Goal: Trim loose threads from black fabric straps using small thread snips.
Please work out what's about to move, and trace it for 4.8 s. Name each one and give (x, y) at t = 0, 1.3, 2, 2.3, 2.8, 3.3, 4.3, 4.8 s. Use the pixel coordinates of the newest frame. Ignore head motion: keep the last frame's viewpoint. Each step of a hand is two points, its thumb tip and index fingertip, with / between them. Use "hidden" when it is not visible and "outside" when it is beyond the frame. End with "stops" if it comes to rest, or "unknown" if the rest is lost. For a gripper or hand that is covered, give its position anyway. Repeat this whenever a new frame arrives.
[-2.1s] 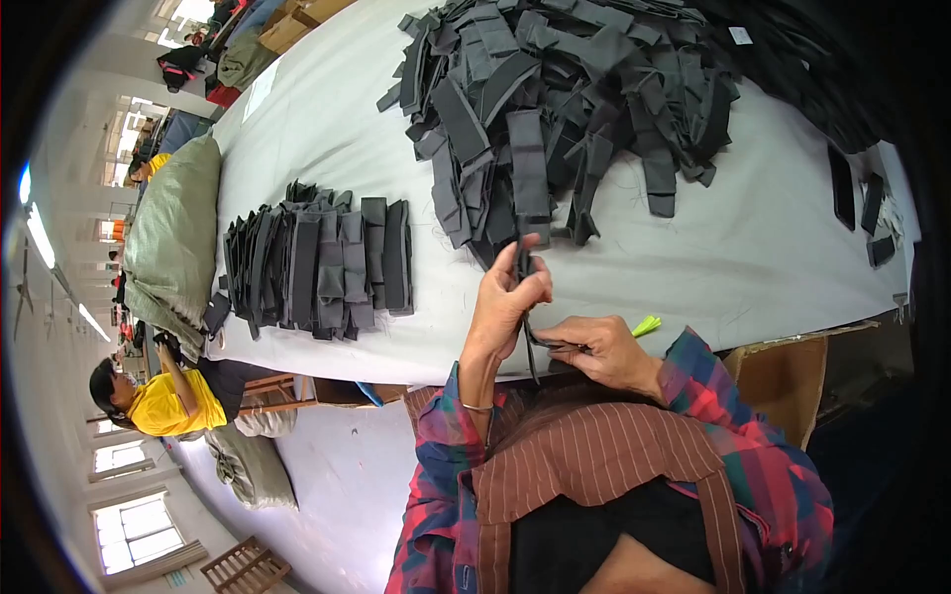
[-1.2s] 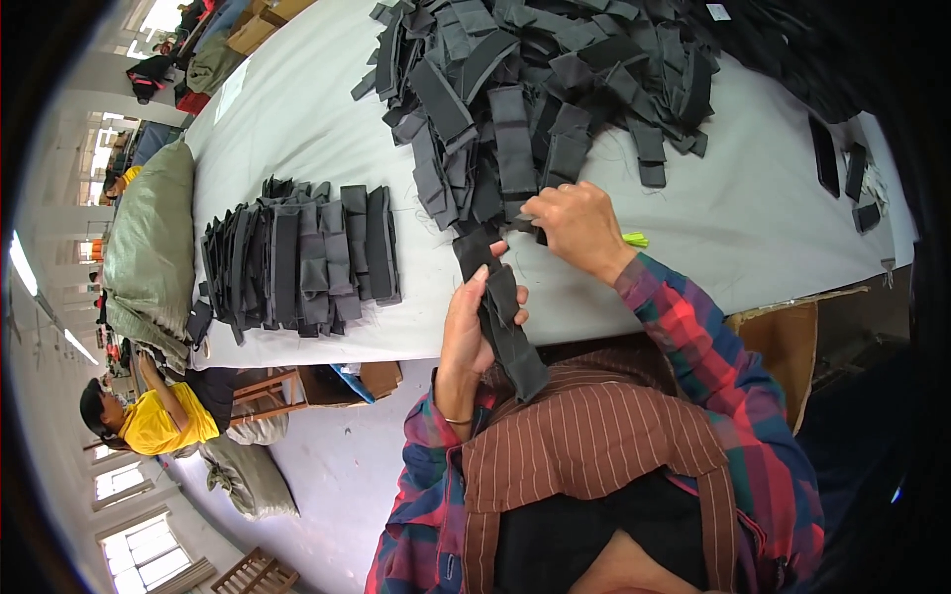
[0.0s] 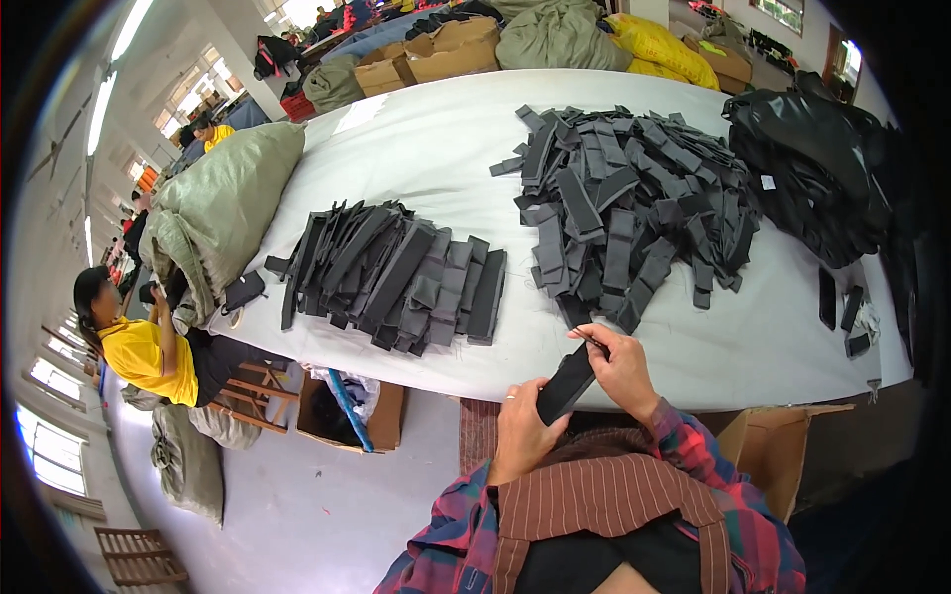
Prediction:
black fabric strap: (566, 382) (549, 376) (560, 392) (561, 399) (562, 404) (552, 393) (541, 372) (543, 377)
thread snips with green ribbon: (593, 340) (578, 339) (579, 361) (573, 372) (580, 373) (594, 338) (571, 383) (584, 378)
left hand: (561, 408)/(541, 380) (537, 366)/(554, 350) (554, 388)/(569, 374) (559, 396)/(572, 384) (559, 408)/(574, 389) (549, 390)/(563, 378) (524, 363)/(536, 345) (532, 367)/(539, 352)
right hand: (593, 344)/(578, 332) (579, 347)/(570, 329) (580, 365)/(576, 355) (574, 372)/(573, 363) (583, 373)/(578, 364) (590, 342)/(588, 333) (570, 391)/(570, 381) (583, 382)/(582, 369)

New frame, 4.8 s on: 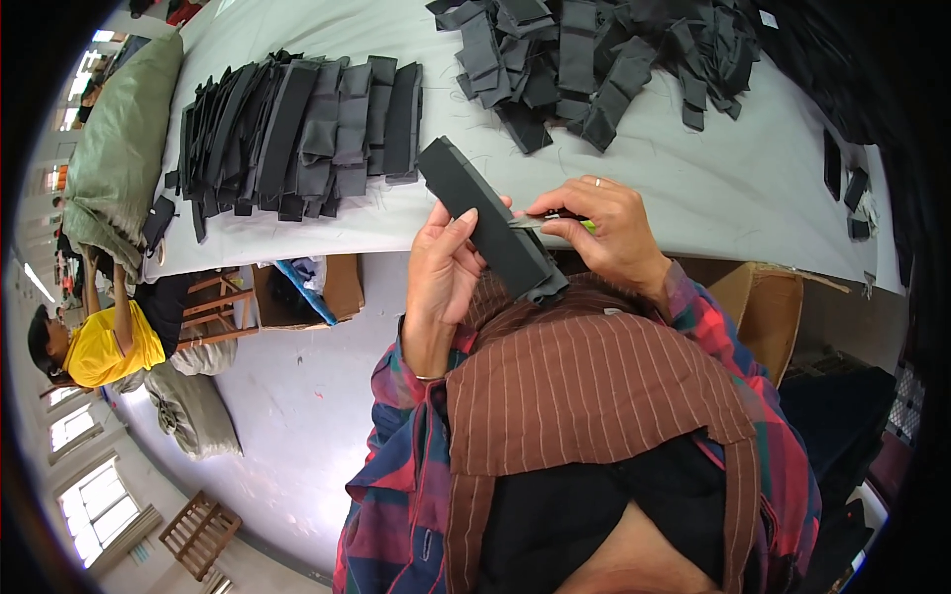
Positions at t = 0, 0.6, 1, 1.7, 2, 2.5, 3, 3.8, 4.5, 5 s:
black fabric strap: (489, 220) (487, 205) (508, 179) (484, 178) (489, 184) (495, 208) (461, 190) (485, 207) (469, 240) (490, 221)
thread snips with green ribbon: (547, 220) (572, 201) (615, 169) (585, 179) (580, 184) (547, 227) (543, 213) (534, 242) (518, 295) (533, 170)
left hand: (471, 210)/(480, 186) (465, 205)/(473, 170) (490, 219)/(488, 163) (534, 231)/(458, 166) (518, 222)/(448, 181) (486, 200)/(497, 216) (492, 223)/(481, 206) (471, 201)/(473, 210) (433, 198)/(459, 200) (507, 240)/(462, 188)
right hand: (545, 224)/(542, 207) (558, 208)/(558, 193) (588, 172)/(584, 181) (562, 189)/(563, 211) (558, 190)/(560, 214) (527, 226)/(522, 235) (534, 226)/(537, 203) (529, 254)/(522, 228) (530, 282)/(509, 282) (501, 181)/(510, 184)

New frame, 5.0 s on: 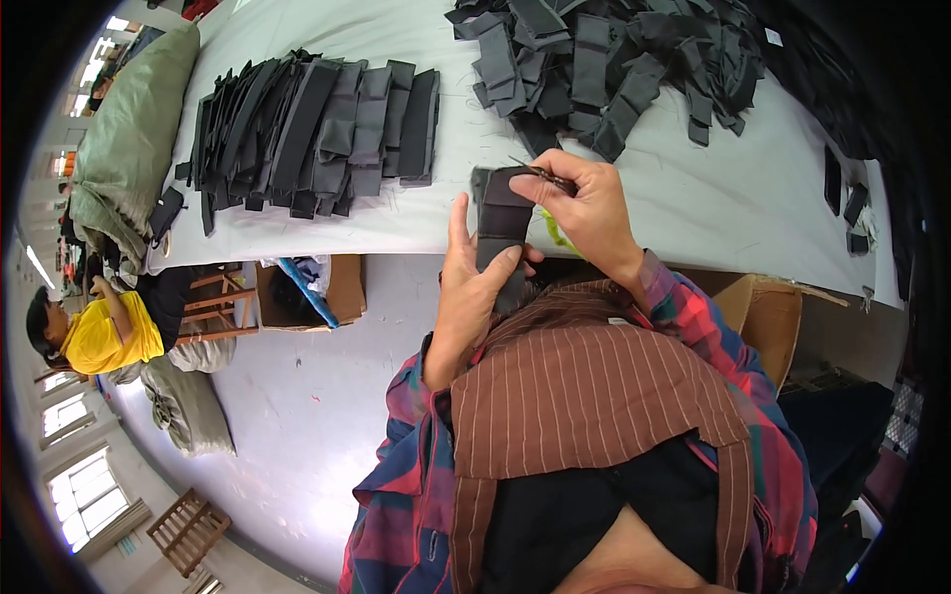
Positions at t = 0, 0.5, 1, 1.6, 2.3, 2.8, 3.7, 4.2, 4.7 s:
black fabric strap: (502, 226) (522, 212) (504, 233) (510, 251) (506, 247) (524, 200) (508, 198) (519, 197) (503, 186)
thread snips with green ribbon: (547, 177) (569, 139) (558, 209) (563, 227) (552, 228) (603, 177) (549, 271) (561, 259) (564, 260)
left hand: (519, 245)/(475, 193) (506, 234)/(518, 216) (492, 221)/(497, 211) (500, 233)/(508, 228) (496, 233)/(506, 227) (513, 238)/(506, 219) (523, 242)/(524, 224) (529, 233)/(536, 224) (527, 227)/(518, 200)
right hand: (516, 186)/(523, 190) (534, 151)/(533, 163) (561, 218)/(553, 196) (565, 240)/(553, 222) (551, 245)/(546, 224) (565, 203)/(563, 145) (546, 248)/(514, 237) (557, 238)/(527, 224) (562, 242)/(528, 231)

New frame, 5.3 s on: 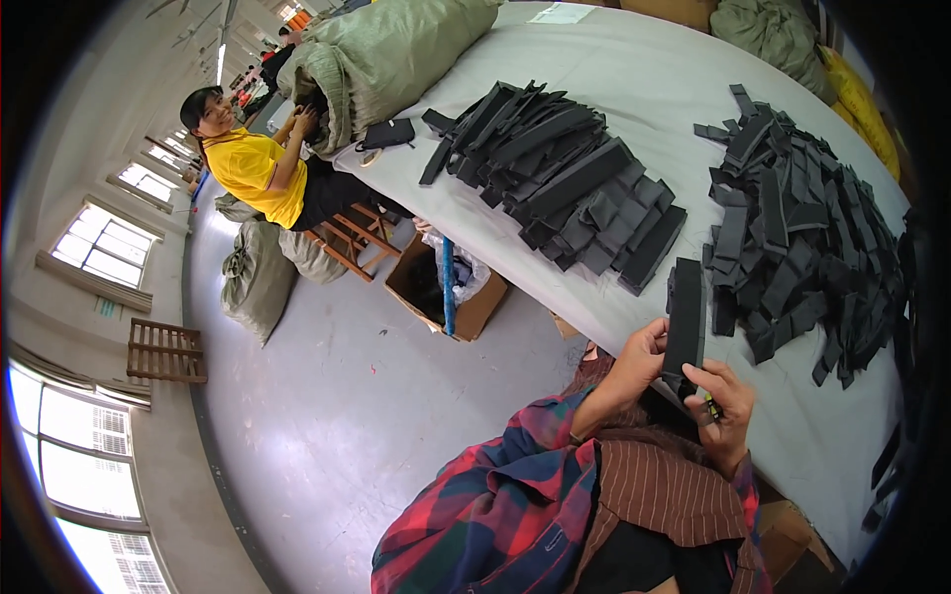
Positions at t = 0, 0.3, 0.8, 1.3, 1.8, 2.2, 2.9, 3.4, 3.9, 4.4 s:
black fabric strap: (684, 324) (692, 330) (690, 337) (701, 327) (687, 340) (690, 335) (687, 339) (699, 350) (700, 387) (678, 383)
thread snips with green ribbon: (710, 404) (700, 415) (691, 423) (717, 397) (705, 367) (718, 383) (720, 388) (714, 395) (737, 367) (754, 361)
left hand: (686, 358)/(689, 328) (694, 360)/(696, 336) (693, 357)/(700, 344) (701, 372)/(707, 354) (684, 374)/(691, 350) (684, 350)/(688, 343) (678, 350)/(687, 341) (694, 358)/(701, 355) (720, 356)/(729, 354) (698, 338)/(705, 345)
right hand: (687, 400)/(689, 371) (699, 403)/(687, 377) (694, 416)/(680, 396) (699, 387)/(706, 381) (689, 368)/(695, 353) (710, 389)/(722, 376) (714, 394)/(723, 386) (710, 392)/(715, 379) (727, 366)/(728, 361) (741, 364)/(751, 347)

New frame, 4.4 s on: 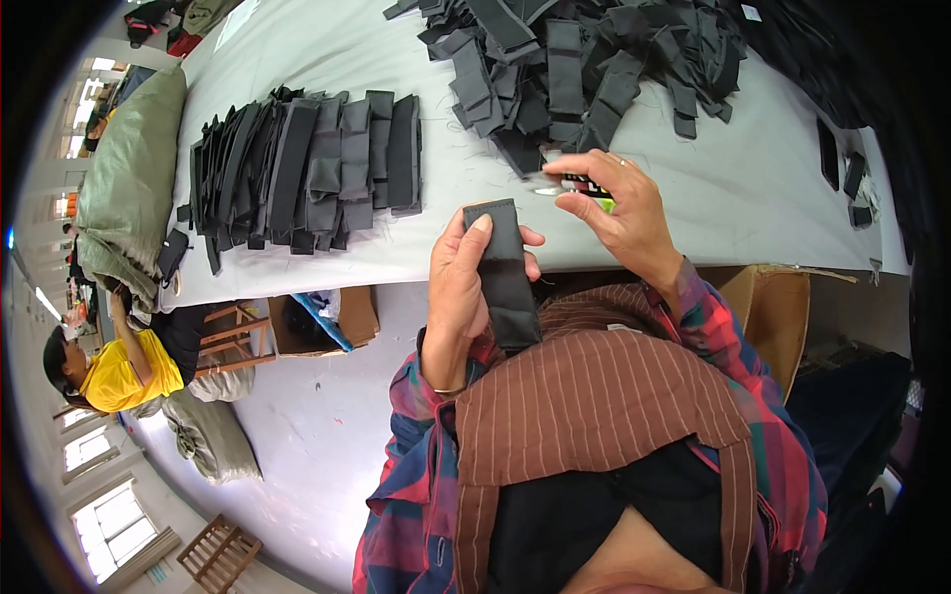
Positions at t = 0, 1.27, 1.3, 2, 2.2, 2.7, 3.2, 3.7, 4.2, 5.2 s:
black fabric strap: (504, 272) (517, 259) (518, 259) (497, 266) (501, 271) stops
thread snips with green ribbon: (572, 184) (535, 175) (533, 164) (541, 222) (525, 238) (518, 246) (516, 248) (513, 253) (518, 253) (519, 266)
left hand: (484, 215)/(504, 211) (484, 198)/(501, 183) (488, 196)/(508, 185) (448, 210)/(485, 211) (455, 210)/(476, 207) (472, 209)/(482, 200) (473, 209)/(482, 204) (478, 211)/(484, 205) (464, 214)/(484, 213) unknown
right hand: (557, 199)/(557, 172) (519, 191)/(514, 177) (516, 178)/(513, 165) (535, 230)/(532, 216) (524, 244)/(523, 224) (517, 253)/(519, 236) (511, 257)/(516, 240) (510, 262)/(514, 243) (514, 264)/(511, 248) (518, 272)/(488, 255)

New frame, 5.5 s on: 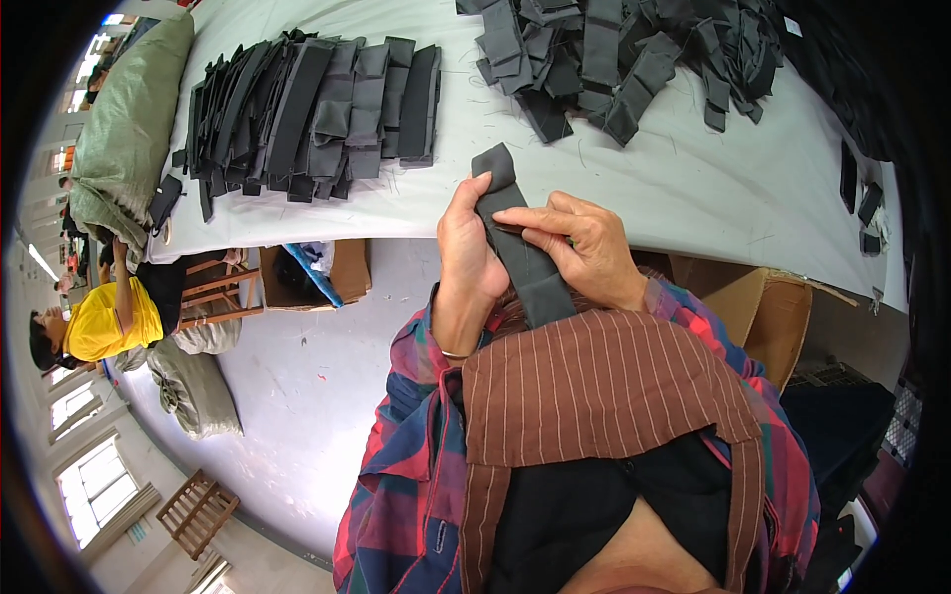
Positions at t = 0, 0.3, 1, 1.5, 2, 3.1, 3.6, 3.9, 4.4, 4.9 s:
black fabric strap: (519, 241) (514, 240) (509, 241) (513, 243) (513, 240) (506, 246) (510, 249) (525, 253) (512, 255) (497, 250)
thread snips with green ribbon: (535, 232) (535, 232) (533, 239) (526, 230) (528, 236) (519, 243) (514, 243) (580, 170) (561, 201) (537, 233)
left hand: (474, 175)/(500, 177) (467, 176)/(495, 178) (452, 184)/(492, 180) (457, 181)/(494, 179) (458, 180)/(496, 179) (450, 185)/(484, 183) (454, 179)/(490, 178) (482, 191)/(504, 160) (490, 262)/(473, 176) (444, 194)/(486, 199)
right hand: (534, 237)/(505, 215) (536, 242)/(500, 220) (532, 248)/(518, 226) (525, 240)/(517, 221) (534, 243)/(507, 220) (522, 251)/(516, 236) (520, 246)/(514, 228) (544, 205)/(553, 150) (553, 220)/(553, 196) (535, 242)/(532, 221)

